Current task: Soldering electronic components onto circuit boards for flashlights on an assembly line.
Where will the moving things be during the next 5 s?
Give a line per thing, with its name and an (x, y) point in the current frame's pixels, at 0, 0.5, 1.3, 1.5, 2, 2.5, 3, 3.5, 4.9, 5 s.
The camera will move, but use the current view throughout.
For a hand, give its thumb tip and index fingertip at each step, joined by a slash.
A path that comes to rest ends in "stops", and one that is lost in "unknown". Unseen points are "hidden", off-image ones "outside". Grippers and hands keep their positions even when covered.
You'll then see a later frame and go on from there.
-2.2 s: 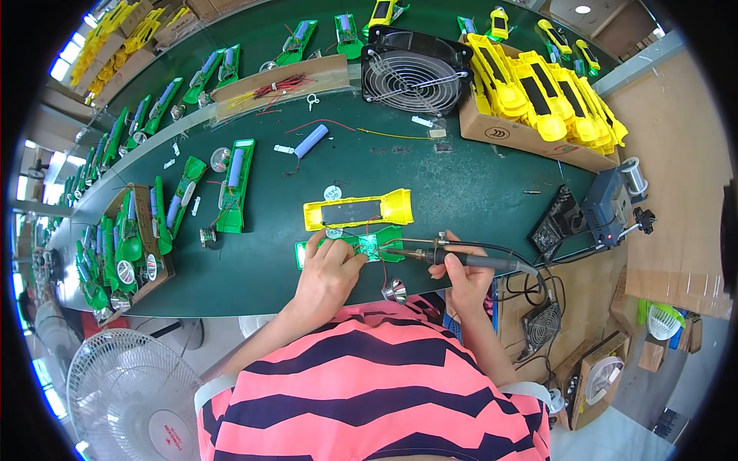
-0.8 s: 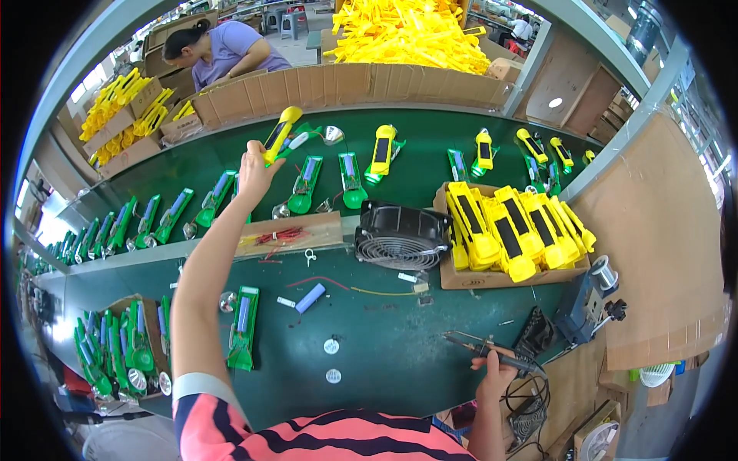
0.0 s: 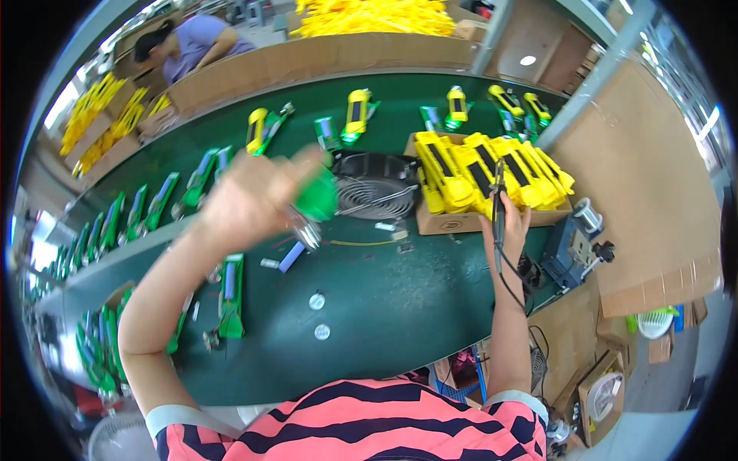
soldering iron: (498, 207) (503, 199) (413, 338) (404, 318) (397, 318) (411, 323) (418, 331) (410, 322) stops
yellow flashlight shell with solar panel: (515, 173) (508, 172) (353, 333) (353, 332) (351, 332) (353, 333) (353, 333) (357, 333) (331, 336) (331, 336)
green flashlight body with battery: (302, 196) (337, 360) (329, 368) stops
left hand: (290, 210)/(316, 163) (356, 367)/(365, 358) (320, 331)/(320, 329) (321, 334)/(322, 335) (323, 335)/(324, 335) (320, 335)/(323, 335) (320, 335)/(322, 334) (348, 369)/(352, 364) (337, 339)/(339, 337) (337, 339)/(339, 337)
right hand: (487, 216)/(502, 195) (504, 202)/(508, 181) (397, 338)/(399, 326) (388, 320)/(386, 316) (380, 322)/(379, 318) (398, 328)/(398, 318) (404, 334)/(403, 321) (397, 343)/(404, 311) (392, 328)/(390, 318) (391, 328)/(390, 318)

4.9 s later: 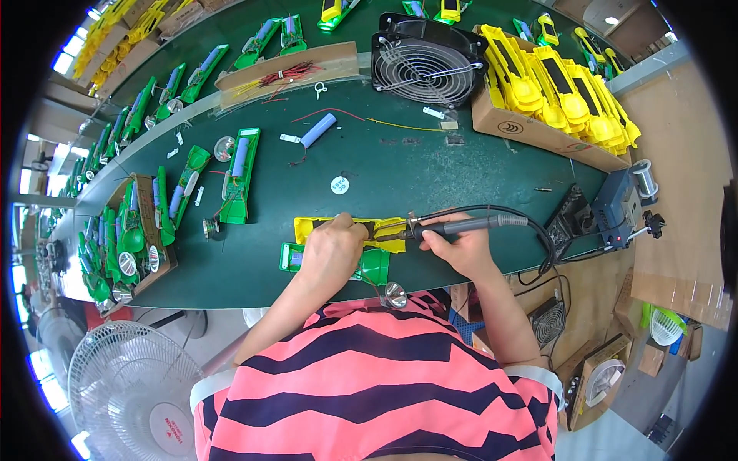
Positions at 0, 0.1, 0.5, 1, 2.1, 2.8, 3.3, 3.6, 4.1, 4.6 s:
soldering iron: (447, 227) (447, 227) (455, 240) (393, 250) (461, 273) (456, 264) (465, 267) (464, 269) (463, 265) (459, 261)
yellow flashlight shell with solar panel: (351, 234) (351, 234) (350, 234) (351, 230) (369, 203) stops
green flashlight body with battery: (337, 263) (337, 263) (337, 263) (338, 264) (361, 239) stops
left hand: (357, 238)/(359, 236) (357, 238)/(359, 236) (357, 239)/(360, 237) (357, 240)/(358, 236) (361, 249)/(361, 245) (360, 249)/(359, 246) (359, 247)/(358, 243) (359, 262)/(348, 262) (337, 266)/(348, 247) (359, 262)/(368, 252)
right hand: (423, 235)/(423, 224) (423, 236)/(422, 224) (433, 243)/(435, 230) (377, 289)/(389, 234) (442, 271)/(444, 259) (440, 261)/(445, 250) (449, 263)/(452, 253) (447, 265)/(451, 254) (444, 264)/(447, 254) (444, 259)/(448, 249)

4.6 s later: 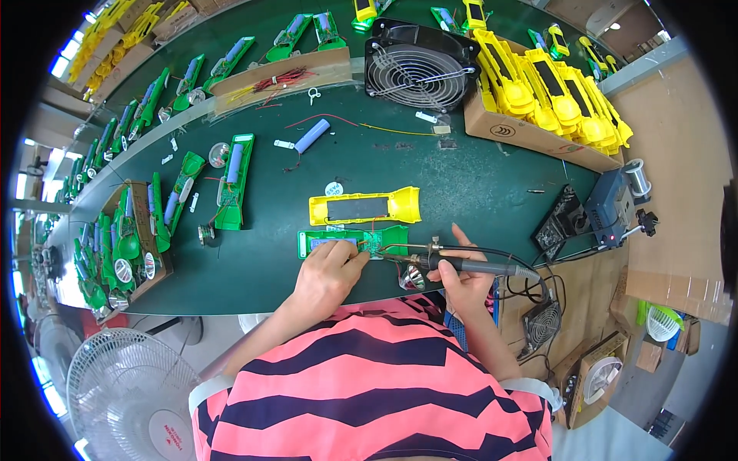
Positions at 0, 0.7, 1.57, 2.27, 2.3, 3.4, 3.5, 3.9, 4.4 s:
soldering iron: (453, 264) (452, 259) (465, 263) (466, 262) (466, 262) (532, 244) (535, 237) (538, 230) (563, 186)
yellow flashlight shell with solar panel: (363, 207) (363, 207) (363, 207) (367, 208) (367, 208) (357, 235) (333, 167) (299, 3) (311, 6)
green flashlight body with battery: (353, 243) (353, 243) (352, 243) (353, 246) (353, 246) (357, 248) (332, 183) hidden hidden
green flashlight body with battery: (288, 37) (288, 37) (288, 37) (288, 37) (288, 37) (288, 37) (288, 37) (288, 37) outside
left hand: (354, 267)/(363, 257) (353, 266)/(361, 257) (355, 262)/(361, 255) (327, 214)/(326, 209) (328, 214)/(327, 209) (324, 254)/(309, 240) (302, 199)/(278, 185) (298, 29)/(282, 21) (318, 37)/(328, 31)
right hand: (438, 262)/(442, 252) (436, 258)/(441, 250) (451, 266)/(455, 250) (453, 263)/(455, 248) (452, 263)/(455, 248) (525, 240)/(529, 229) (530, 235)/(534, 226) (529, 225)/(536, 217) (547, 180)/(557, 171)

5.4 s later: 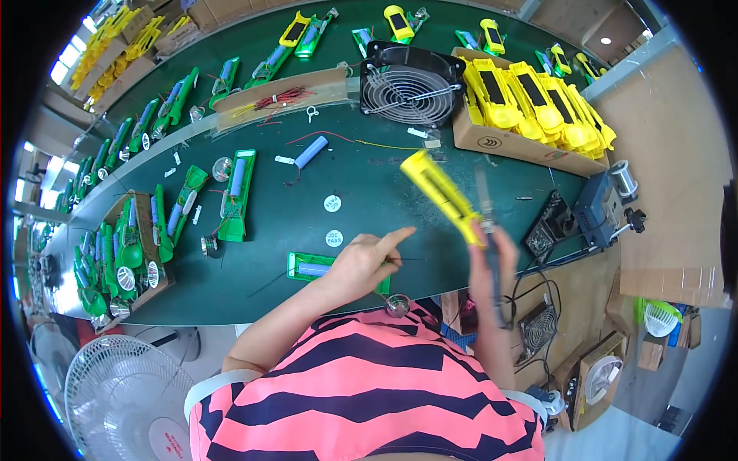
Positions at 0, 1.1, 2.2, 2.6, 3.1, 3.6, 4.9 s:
soldering iron: (490, 242) (427, 248) (449, 261) (447, 260) (432, 251) (451, 258) (387, 275)
yellow flashlight shell with solar panel: (442, 196) (371, 252) (381, 254) (387, 254) (367, 248) (345, 252) (347, 249)
left hand: (395, 276)/(406, 233) (333, 245)/(338, 243) (331, 245)/(336, 245) (358, 255)/(366, 243) (370, 272)/(375, 265) (350, 255)/(352, 255) (352, 256)/(353, 255)
right hand: (471, 245)/(483, 223) (410, 247)/(407, 242) (424, 280)/(444, 249) (424, 280)/(443, 248) (411, 270)/(422, 236) (435, 261)/(434, 249) (367, 313)/(385, 260)

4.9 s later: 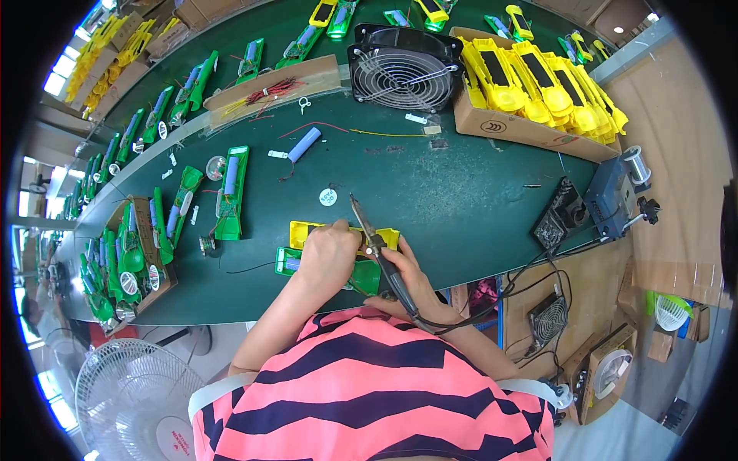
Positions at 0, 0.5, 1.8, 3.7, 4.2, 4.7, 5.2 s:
soldering iron: (386, 265) (389, 264) (445, 273) (452, 276) (452, 276) (453, 272) (456, 263)
yellow flashlight shell with solar panel: (345, 239) (347, 236) (358, 213) stops
green flashlight body with battery: (329, 270) (332, 266) (349, 248) stops
left hand: (350, 246)/(352, 245) (345, 256)/(340, 245) (357, 259)/(354, 255) (357, 256)/(354, 254) (358, 258)/(351, 246) (334, 272)/(344, 253) (351, 272)/(360, 259)
right hand: (367, 304)/(383, 249) (370, 299)/(384, 247) (432, 272)/(439, 255) (438, 277)/(445, 260) (439, 278)/(444, 263) (437, 273)/(440, 260) (441, 261)/(446, 249)

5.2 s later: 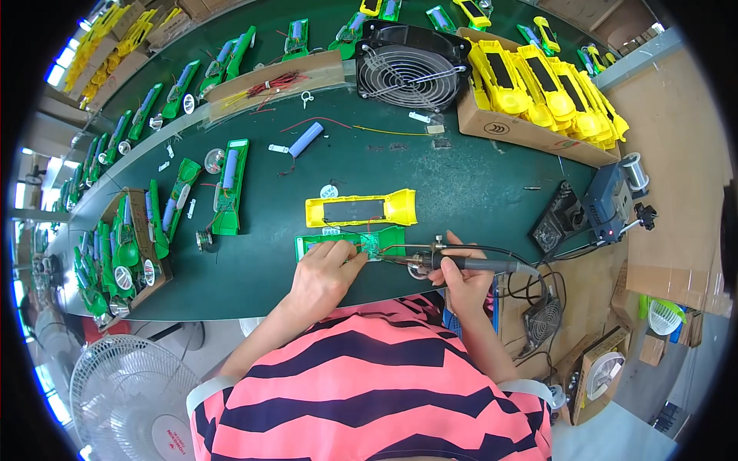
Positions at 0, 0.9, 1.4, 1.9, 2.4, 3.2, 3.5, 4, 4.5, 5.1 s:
soldering iron: (455, 263) (459, 259) (490, 263) (520, 254) (521, 241) (560, 118) (547, 103) (493, 227) (438, 251) (427, 234)
yellow flashlight shell with solar panel: (360, 210) (360, 210) (361, 209) (356, 238) outside (303, 14) stops
green flashlight body with battery: (351, 244) (351, 245) (353, 244) (364, 251) (303, 2) (317, 18) stops
yellow flashlight shell with solar panel: hidden hidden hidden hidden hidden (580, 102) (566, 94) (437, 178) (374, 240) (371, 239)
green flashlight body with battery: (296, 39) (296, 39) (296, 39) (296, 39) (296, 39) (326, 17) (348, 257) (343, 262) (350, 270) (350, 270)
left hand: (351, 270)/(360, 258) (351, 266)/(360, 255) (313, 205)/(320, 184) (332, 267)/(316, 253) (286, 23)/(263, 15) (285, 52)/(307, 7) (343, 266)/(354, 240) (388, 242)/(388, 223) (330, 235)/(332, 236) (334, 238)/(337, 239)
right hand: (441, 261)/(446, 249) (448, 254)/(452, 242) (475, 260)/(480, 248) (511, 246)/(511, 239) (511, 236)/(515, 230) (546, 119)/(566, 95) (542, 93)/(546, 73) (471, 225)/(479, 209) (425, 255)/(429, 238) (411, 233)/(409, 230)

